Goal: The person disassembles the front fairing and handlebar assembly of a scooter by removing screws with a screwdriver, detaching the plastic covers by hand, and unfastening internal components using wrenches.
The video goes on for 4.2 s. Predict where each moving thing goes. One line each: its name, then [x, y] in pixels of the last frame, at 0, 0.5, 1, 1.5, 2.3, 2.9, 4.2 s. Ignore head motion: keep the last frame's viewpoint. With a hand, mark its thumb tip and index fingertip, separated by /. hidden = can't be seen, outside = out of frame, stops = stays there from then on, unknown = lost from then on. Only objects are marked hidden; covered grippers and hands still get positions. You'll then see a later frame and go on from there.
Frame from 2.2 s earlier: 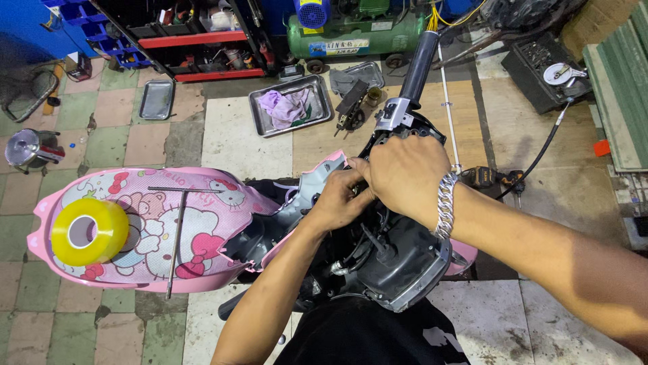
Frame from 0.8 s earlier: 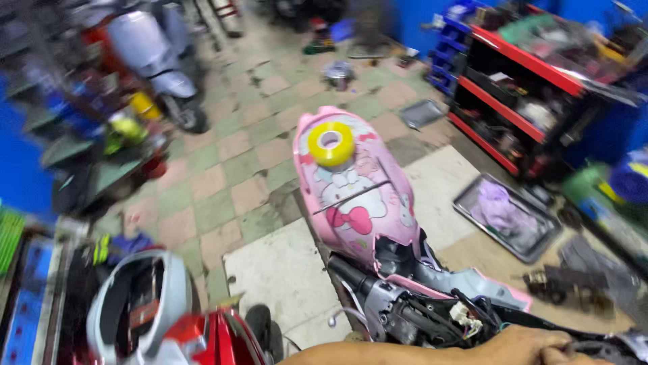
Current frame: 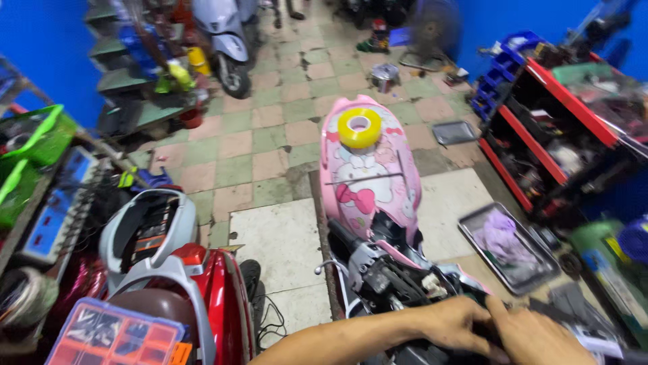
left hand: [495, 358]/[496, 338] [519, 361]/[529, 347] [515, 347]/[521, 330] [512, 341]/[517, 328] [513, 340]/[522, 323] [518, 344]/[534, 315] [520, 297]/[525, 294]
right hand: [501, 341]/[496, 301] [514, 346]/[511, 323] [527, 343]/[520, 331] [526, 340]/[517, 326] [516, 335]/[511, 322] [506, 333]/[516, 310] [581, 287]/[598, 286]

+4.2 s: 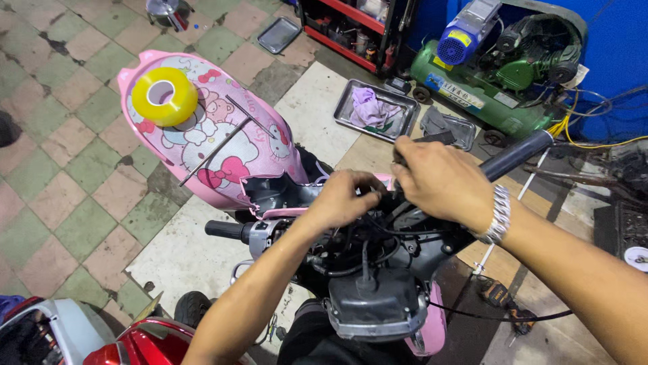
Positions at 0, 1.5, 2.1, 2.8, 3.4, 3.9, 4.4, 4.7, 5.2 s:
black-handled screwdriver: [407, 154] [436, 205] [464, 242] [485, 236] [499, 220] [520, 209] [548, 270] [548, 289] outside
silver handlebar switch housing: [458, 180] [458, 180] [458, 180] [458, 180] [475, 188] [500, 295] [409, 172] [423, 163] [418, 168]
left hand: [376, 198]/[378, 191] [334, 221]/[332, 212] [292, 220]/[290, 214] [382, 222]/[382, 206] [417, 231]/[409, 228] [430, 275]/[418, 257] [392, 207]/[381, 198] [381, 210]/[374, 205] outside
right hand: [398, 169]/[408, 159] [430, 198]/[442, 191] [466, 230]/[479, 229] [495, 226]/[507, 231] [505, 220]/[521, 223] [539, 208]/[548, 215] [584, 276]/[579, 283] [577, 291]/[577, 302] outside

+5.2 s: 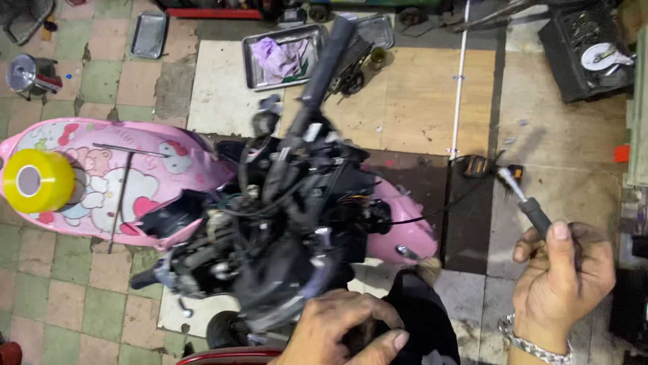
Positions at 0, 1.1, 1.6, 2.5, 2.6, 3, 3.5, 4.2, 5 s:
black-handled screwdriver: [533, 211] [545, 148] [456, 79] [450, 82] [444, 90] [424, 95] [351, 80] [255, 152] [290, 172]
left hand: [400, 335]/[392, 319] [485, 163]/[477, 167] [461, 132]/[460, 144] [388, 107]/[393, 115] [352, 114]/[360, 117] [336, 169]/[338, 167] [345, 154]/[349, 149] [281, 86]/[280, 93] [318, 188]/[315, 197]
right hand: [565, 228]/[565, 239] [542, 155]/[534, 156] [458, 84]/[455, 84] [451, 84]/[445, 86] [448, 90]/[444, 93] [425, 97]/[422, 102] [357, 82]/[353, 81] [244, 151]/[242, 155] [300, 172]/[291, 178]

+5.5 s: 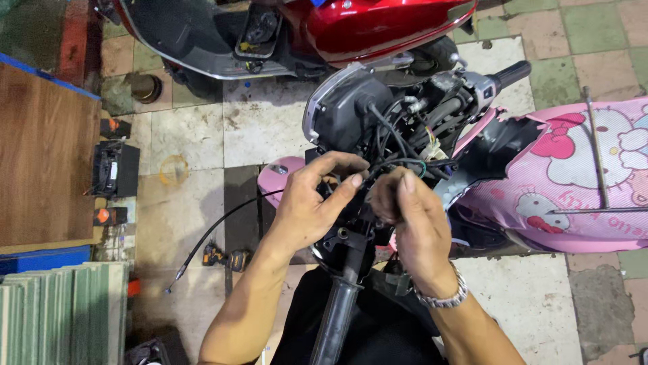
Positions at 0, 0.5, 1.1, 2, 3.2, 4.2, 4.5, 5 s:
left hand: [357, 179]/[362, 164] [358, 176]/[361, 164] [369, 224]/[375, 193] [387, 227]/[389, 203] [390, 247]/[397, 216] [370, 230]/[368, 209] [369, 223]/[369, 203] [327, 264]/[323, 225]
right hand: [397, 186]/[383, 207] [379, 195]/[420, 211] [406, 233]/[376, 205] [402, 221]/[375, 181] [386, 232]/[393, 195] [386, 220]/[391, 190] [437, 222]/[438, 201] [362, 279]/[381, 272]

